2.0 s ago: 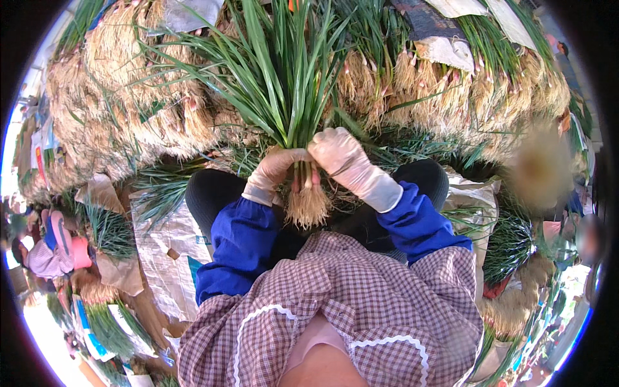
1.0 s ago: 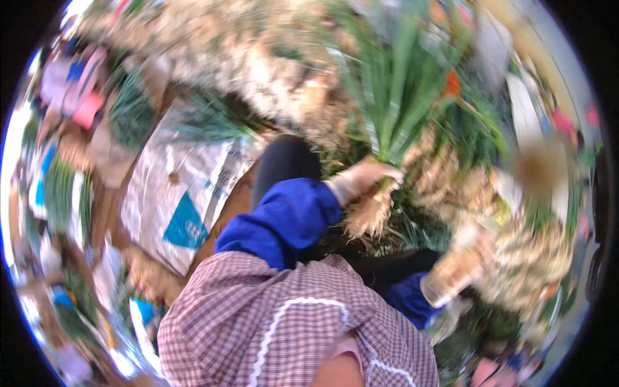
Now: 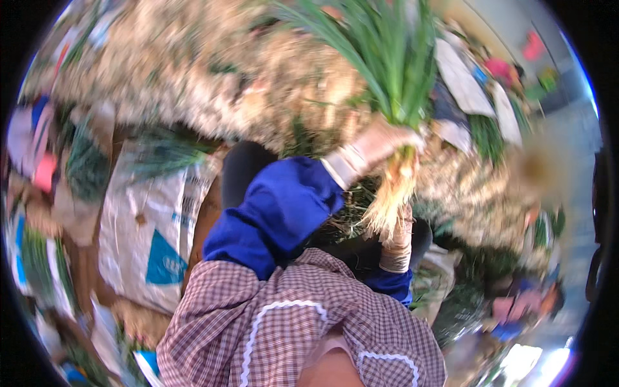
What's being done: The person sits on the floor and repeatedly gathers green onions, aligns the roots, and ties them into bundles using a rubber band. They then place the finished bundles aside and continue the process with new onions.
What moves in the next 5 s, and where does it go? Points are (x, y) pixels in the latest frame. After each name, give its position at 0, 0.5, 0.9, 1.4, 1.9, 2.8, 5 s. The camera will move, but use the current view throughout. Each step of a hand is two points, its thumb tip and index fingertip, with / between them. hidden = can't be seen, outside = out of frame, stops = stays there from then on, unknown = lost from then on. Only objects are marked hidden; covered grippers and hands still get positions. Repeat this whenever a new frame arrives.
large bunch of green onions: (399, 97) (352, 86) (403, 138) (384, 134) (361, 139) (358, 152) (77, 202)
left hand: (418, 141)/(419, 129) (388, 116)/(392, 110) (361, 166)/(363, 151) (377, 168)/(383, 157) (342, 162)/(348, 165) (347, 174)/(358, 180) (91, 208)/(97, 200)
right hand: (401, 200)/(391, 185) (414, 182)/(413, 174) (374, 158)/(375, 148) (394, 171)/(383, 164) (353, 182)/(348, 170) (376, 164)/(370, 166) (366, 189)/(366, 183)

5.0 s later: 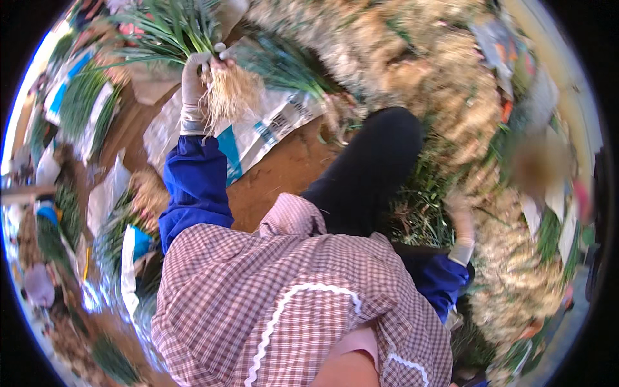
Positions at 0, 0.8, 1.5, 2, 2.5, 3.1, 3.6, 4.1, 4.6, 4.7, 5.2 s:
large bunch of green onions: (193, 44) (196, 114) (223, 121) (249, 115) stops
small bunch of green onions: hidden hidden hidden hidden hidden (513, 154) (481, 173) (457, 143) (458, 153) (457, 159) (453, 168)
left hand: (205, 57)/(217, 54) (219, 156)/(221, 156) (228, 159)/(230, 161) (247, 162)/(245, 157) (456, 149)/(467, 144) (424, 211)/(415, 205) (459, 183)/(460, 189) (455, 161)/(461, 164) (451, 187)/(450, 190) (447, 193)/(446, 193) (446, 187)/(447, 192)
right hand: (457, 206)/(458, 201) (426, 232)/(426, 230) (447, 217)/(443, 216) (497, 176)/(502, 177) (486, 173)/(485, 182) (501, 168)/(502, 168) (469, 196)/(468, 193) (477, 191)/(472, 189) (470, 201)/(463, 198) (459, 190)/(453, 190) (451, 194)/(439, 189)

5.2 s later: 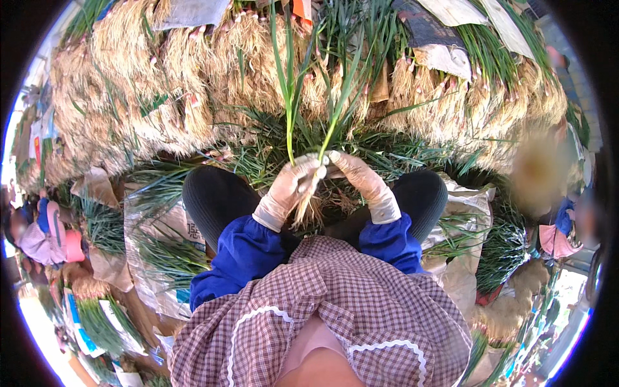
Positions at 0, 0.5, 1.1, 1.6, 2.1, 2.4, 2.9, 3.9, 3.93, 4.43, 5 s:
small bunch of green onions: (308, 135) (292, 139) (306, 122) (293, 138) (298, 130) (289, 93) (314, 112) (308, 125) (307, 129) (291, 119) (297, 121)
single green onion: hidden hidden hidden hidden (334, 118) (501, 197) hidden hidden hidden hidden hidden
left hand: (317, 163)/(325, 163) (305, 179)/(313, 174) (327, 141)/(333, 142) (308, 172)/(322, 177) (330, 158)/(334, 168) (318, 117)/(318, 120) (335, 156)/(331, 156) (313, 155)/(322, 171) (313, 154)/(323, 172) (303, 142)/(308, 140) (308, 151)/(312, 150)
right hand: (329, 161)/(321, 162) (370, 116)/(375, 118) (337, 158)/(333, 156) (328, 93)/(329, 84) (345, 148)/(346, 141) (482, 203)/(483, 198) (337, 144)/(338, 146) (334, 158)/(329, 153) (330, 171)/(328, 162) (353, 138)/(360, 140) (325, 174)/(339, 169)

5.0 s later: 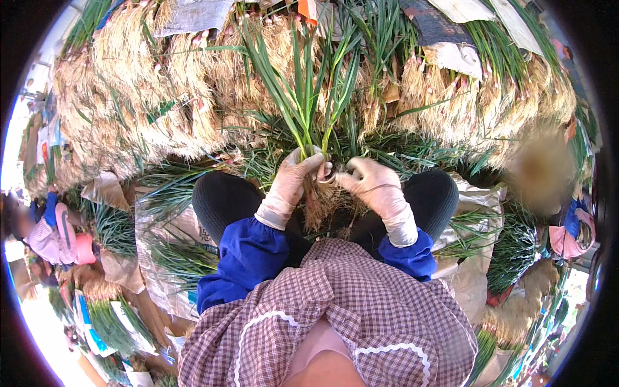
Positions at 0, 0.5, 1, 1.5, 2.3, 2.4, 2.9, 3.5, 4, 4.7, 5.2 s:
small bunch of green onions: (308, 124) (309, 140) (271, 142) (288, 104) (289, 115) (295, 117) (306, 121) (297, 129) (277, 131) (278, 109) (292, 118)
single green onion: hidden hidden hidden hidden hidden hidden (352, 97) (358, 115) (514, 209) hidden hidden
left hand: (319, 155)/(324, 153) (317, 173)/(329, 177) (280, 177)/(293, 175) (313, 128)/(327, 130) (311, 142)/(320, 145) (312, 144)/(325, 145) (324, 152)/(329, 155) (312, 154)/(324, 156) (299, 166)/(303, 165) (313, 131)/(323, 126) (313, 148)/(320, 150)
right hand: (337, 178)/(351, 172) (346, 148)/(342, 158) (387, 142)/(386, 142) (323, 141)/(333, 149) (340, 124)/(343, 118) (333, 118)/(337, 112) (358, 130)/(363, 129) (377, 153)/(371, 149) (500, 252)/(505, 242) (341, 120)/(346, 117) (366, 128)/(364, 124)

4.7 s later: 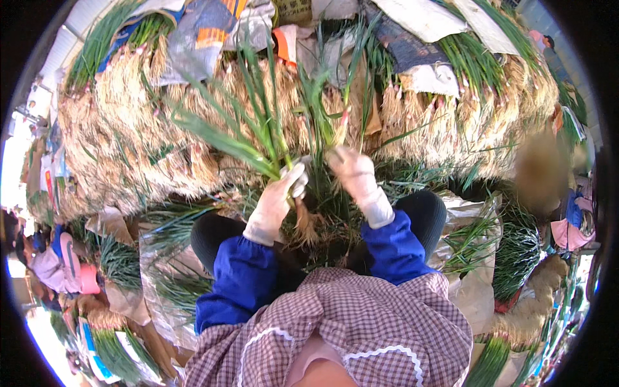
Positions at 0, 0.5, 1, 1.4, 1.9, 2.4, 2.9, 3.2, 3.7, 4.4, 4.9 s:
small bunch of green onions: (269, 150) (283, 157) (298, 168) (272, 186) (280, 164) (286, 166) (289, 182) (287, 183) (292, 190) (301, 187) (301, 186)
left hand: (301, 169)/(311, 163) (304, 184)/(310, 186) (315, 195)/(327, 203) (282, 213)/(302, 220) (303, 200)/(302, 198) (309, 202)/(305, 204) (306, 217)/(306, 214) (299, 224)/(303, 217) (290, 212)/(311, 218) (316, 228)/(323, 229) (310, 217)/(323, 221)
right hand: (328, 156)/(334, 152) (351, 161)/(350, 157) (325, 185)/(329, 181) (323, 200)/(321, 202) (325, 174)/(331, 183) (358, 166)/(348, 166) (339, 187)/(339, 182) (303, 200)/(298, 196) (311, 209)/(303, 201) (333, 189)/(345, 184) (312, 189)/(320, 173)

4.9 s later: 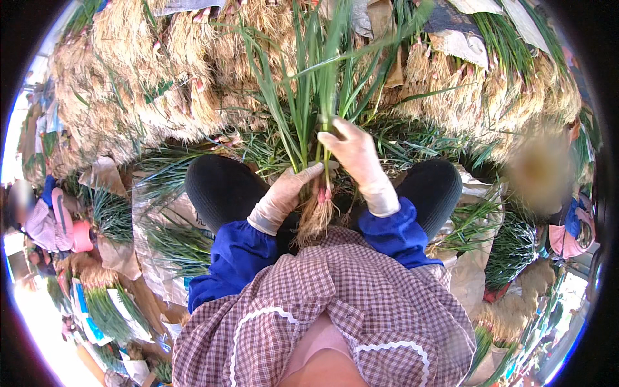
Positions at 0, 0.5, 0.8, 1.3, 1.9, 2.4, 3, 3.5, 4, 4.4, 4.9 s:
small bunch of green onions: (311, 131) (295, 139) (158, 116) (153, 61) (149, 75) (342, 18) (329, 24) outside (287, 6) outside (295, 80)
white woven sack: hidden outside outside outside outside (394, 23) (344, 14) (309, 4) (347, 41) (326, 62) (334, 64)
left hand: (318, 165)/(332, 171) (311, 190)/(308, 193) (182, 201)/(195, 174) (196, 92)/(193, 76) (195, 100)/(197, 92) (388, 69)/(394, 71) (356, 55)/(349, 58) (301, 15)/(304, 18) (322, 30)/(345, 29) outside (333, 109)/(345, 110)
right hand: (324, 134)/(334, 118) (335, 121)/(333, 122) (397, 68)/(391, 68) outside (375, 44)/(374, 38) (487, 5)/(493, 0) (377, 108)/(371, 87) (357, 20)/outside (364, 106)/(341, 97) (300, 62)/(284, 57) (353, 105)/(347, 100)

